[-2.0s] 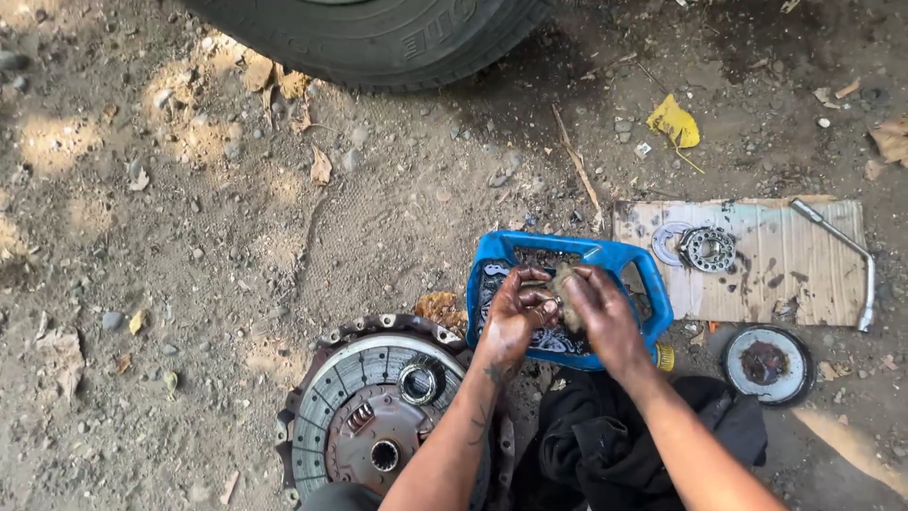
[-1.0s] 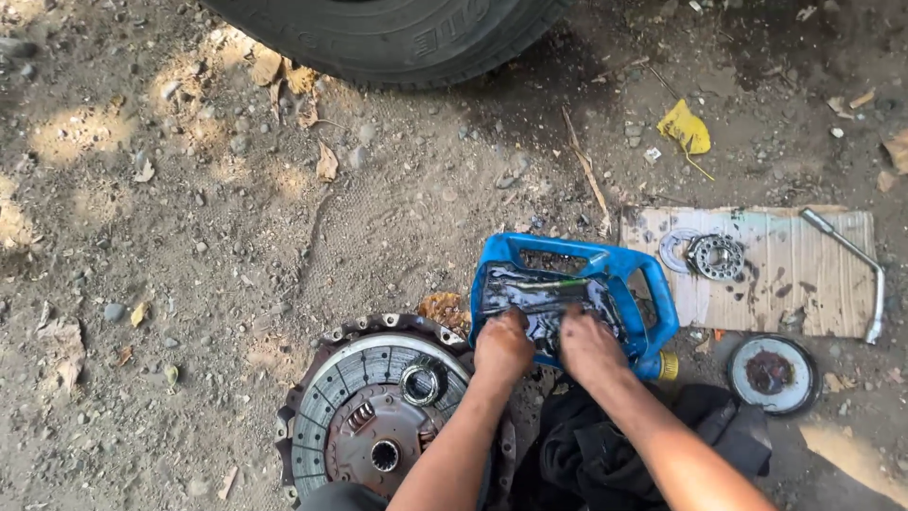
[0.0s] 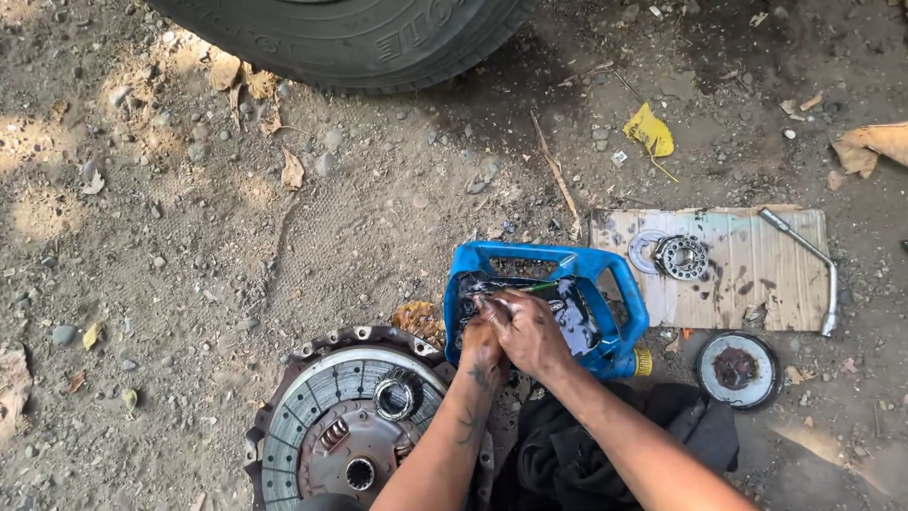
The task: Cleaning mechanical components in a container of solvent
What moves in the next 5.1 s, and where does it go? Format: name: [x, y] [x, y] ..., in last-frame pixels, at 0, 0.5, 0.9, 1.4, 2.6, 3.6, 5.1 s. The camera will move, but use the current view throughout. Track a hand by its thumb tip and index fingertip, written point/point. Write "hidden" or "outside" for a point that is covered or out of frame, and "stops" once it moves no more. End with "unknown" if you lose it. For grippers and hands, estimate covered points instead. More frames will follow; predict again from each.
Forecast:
small dirty olive sponge: hidden hidden hidden [537, 311] [761, 365] hidden hidden
left hand: [504, 314]/[512, 314] [514, 310]/[512, 296] [499, 296]/[501, 291] [503, 293]/[510, 290] [492, 336]/[506, 323] [502, 350]/[499, 314] [505, 347]/[507, 326]
right hand: [480, 312]/[484, 320] [519, 302]/[506, 284] [533, 305]/[520, 285] [519, 312]/[521, 296] [743, 373]/[770, 369] [532, 341]/[518, 329] [532, 354]/[531, 334]

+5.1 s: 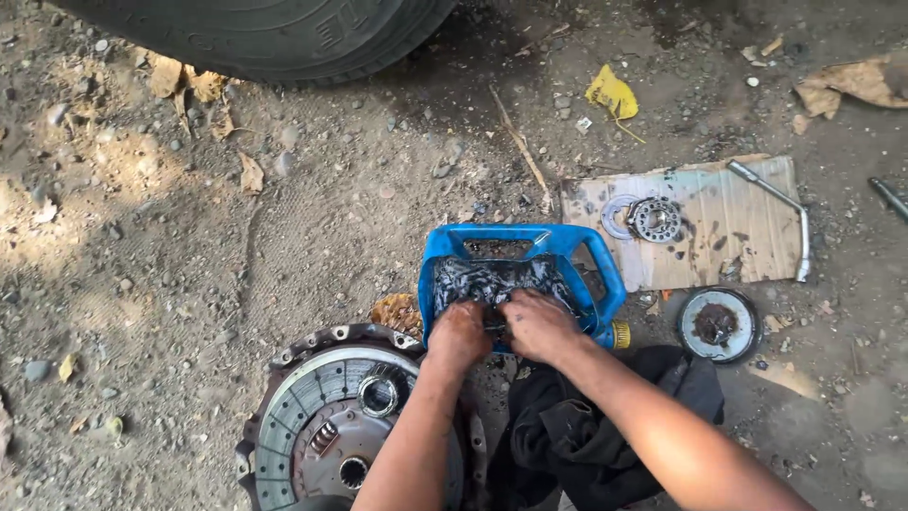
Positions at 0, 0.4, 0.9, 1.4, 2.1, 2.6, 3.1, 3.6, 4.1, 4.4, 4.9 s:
green and white toothbrushes: [504, 279] [504, 279] [504, 279] [504, 279] [504, 279] [504, 279] [504, 279] [500, 295] [484, 300] hidden hidden
small dirty olive sponge: hidden hidden hidden hidden hidden hidden hidden hidden [531, 296] [498, 292] hidden
left hand: [487, 336]/[487, 314] [509, 315]/[492, 276] [505, 333]/[496, 327] [480, 295]/[476, 283] [476, 335]/[463, 292] [468, 321]/[461, 323] [487, 299]/[472, 275] [481, 308]/[480, 304] [471, 301]/[486, 292] [481, 282]/[487, 295] [441, 294]/[466, 278]
right hand: [515, 339]/[513, 319] [525, 326]/[517, 311] [532, 330]/[524, 310] [531, 326]/[524, 315] [517, 344]/[518, 334] [524, 304]/[513, 285] [522, 338]/[516, 325] [540, 316]/[523, 299] [528, 299]/[525, 287] [498, 279]/[495, 265] [516, 325]/[495, 299]

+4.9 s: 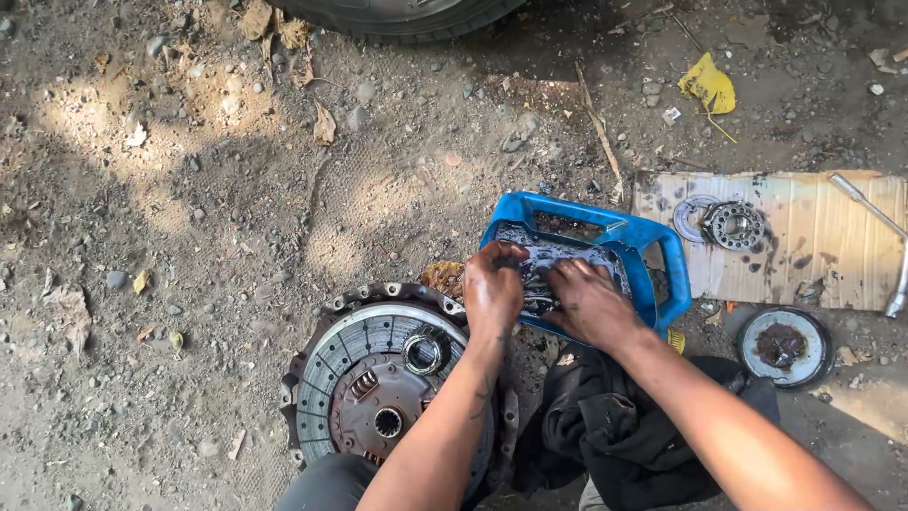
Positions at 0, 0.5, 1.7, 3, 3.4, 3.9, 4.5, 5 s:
green and white toothbrushes: hidden hidden [441, 265] [306, 286] [320, 293] [379, 268] [469, 269] [438, 263]
left hand: [505, 268]/[534, 255] [500, 293]/[517, 271] [493, 275]/[495, 272] [377, 252]/[388, 245] [381, 263]/[397, 256] [436, 248]/[445, 243] [512, 275]/[516, 270] [493, 258]/[494, 260]
right hand: [571, 311]/[552, 281] [580, 289]/[580, 276] [601, 300]/[581, 274] [548, 281]/[550, 270] [568, 306]/[564, 300] [588, 317]/[579, 298] [575, 294]/[571, 280] [578, 304]/[572, 282]

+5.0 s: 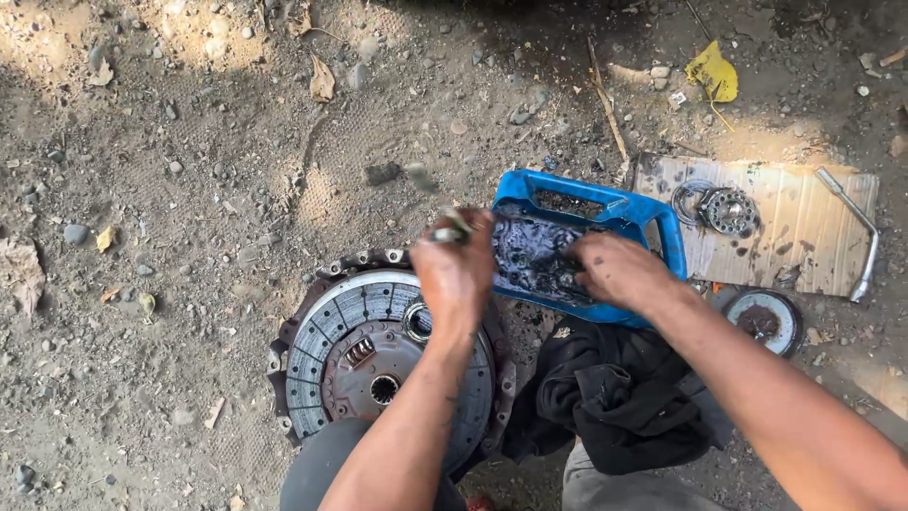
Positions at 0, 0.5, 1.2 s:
green and white toothbrushes: [445, 219] [420, 212] [422, 208]
short black stick-like piece: [553, 261] [403, 111] [403, 111]
left hand: [494, 221]/[493, 224] [459, 198]/[460, 211] [469, 203]/[475, 214]
right hand: [569, 275]/[563, 253] [575, 297]/[572, 300] [591, 299]/[591, 288]

